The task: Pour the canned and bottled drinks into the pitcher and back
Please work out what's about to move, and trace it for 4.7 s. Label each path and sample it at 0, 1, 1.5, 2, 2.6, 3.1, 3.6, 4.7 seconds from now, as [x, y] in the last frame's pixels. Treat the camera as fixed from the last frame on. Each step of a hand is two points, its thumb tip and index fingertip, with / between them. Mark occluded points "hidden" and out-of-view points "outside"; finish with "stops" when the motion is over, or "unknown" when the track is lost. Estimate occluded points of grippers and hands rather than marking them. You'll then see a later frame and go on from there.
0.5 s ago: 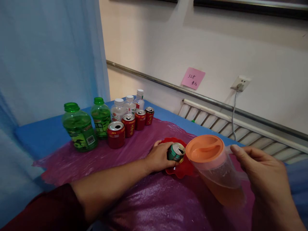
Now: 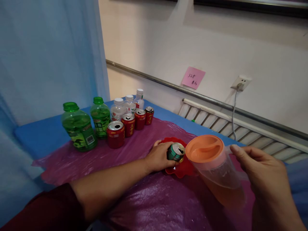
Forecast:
clear pitcher with orange lid: [216, 170] [216, 170] [216, 171] [216, 160] [216, 153] [222, 157] stops
green drink can: [176, 152] [176, 152] [175, 152] [175, 151] [176, 152] [177, 152] [177, 152] [197, 160]
left hand: [179, 165]/[179, 148] [179, 164]/[180, 148] [178, 165]/[180, 147] [178, 164]/[179, 145] [177, 163]/[179, 145] [177, 163]/[178, 146] [176, 162]/[178, 144] [181, 168]/[184, 141]
right hand: [228, 146]/[235, 156] [228, 146]/[234, 156] [228, 146]/[234, 156] [246, 140]/[248, 156] [246, 139]/[246, 150] [252, 148]/[246, 149] [281, 153]/[274, 154] [190, 169]/[200, 153]

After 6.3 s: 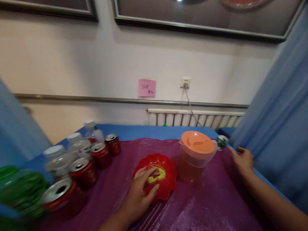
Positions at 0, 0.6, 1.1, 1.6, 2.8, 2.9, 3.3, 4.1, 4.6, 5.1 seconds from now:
clear pitcher with orange lid: [194, 157] [194, 157] [194, 157] [194, 157] [194, 157] [194, 157] [195, 158] [193, 156] [199, 171] [197, 178]
red drink can: [64, 200] [64, 200] [48, 213] [147, 169] [156, 167] [155, 167] [154, 168] [155, 169] [157, 172] [160, 173]
right hand: [230, 147]/[237, 148] outside/[82, 199] outside/[56, 201] [146, 171]/[150, 150] [228, 130]/[233, 127] [227, 131]/[231, 128] [211, 135]/[209, 139] [209, 136]/[213, 144] [207, 140]/[213, 146] [199, 146]/[208, 149]

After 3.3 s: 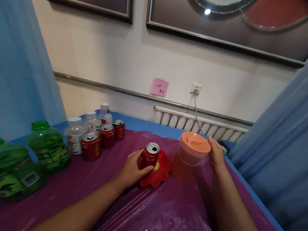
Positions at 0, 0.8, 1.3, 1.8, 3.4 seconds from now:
clear pitcher with orange lid: [190, 156] [189, 151] [192, 162] [190, 166] [190, 169]
red drink can: [151, 156] [152, 156] [154, 160] [157, 161] [156, 162]
left hand: [152, 166]/[149, 150] [153, 168]/[150, 152] [154, 174]/[153, 158] [155, 177]/[155, 159] [156, 179]/[155, 163]
right hand: [210, 138]/[207, 143] [207, 138]/[209, 147] [204, 139]/[209, 146] [196, 142]/[203, 148] [196, 145]/[202, 150]

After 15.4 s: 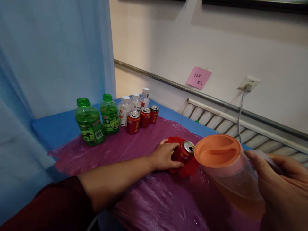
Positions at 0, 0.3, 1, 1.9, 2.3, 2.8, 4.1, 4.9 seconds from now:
clear pitcher with orange lid: hidden [228, 173] [220, 152] [225, 153] stops
red drink can: [185, 152] [184, 151] [184, 148] [187, 144] [186, 146] [193, 153] [295, 197] [283, 183]
left hand: [184, 168]/[185, 150] [184, 168]/[185, 149] [182, 164]/[182, 142] [181, 155]/[182, 139] [180, 156]/[180, 139] [180, 161]/[183, 143] [182, 150]/[183, 139] [179, 147]/[181, 140]

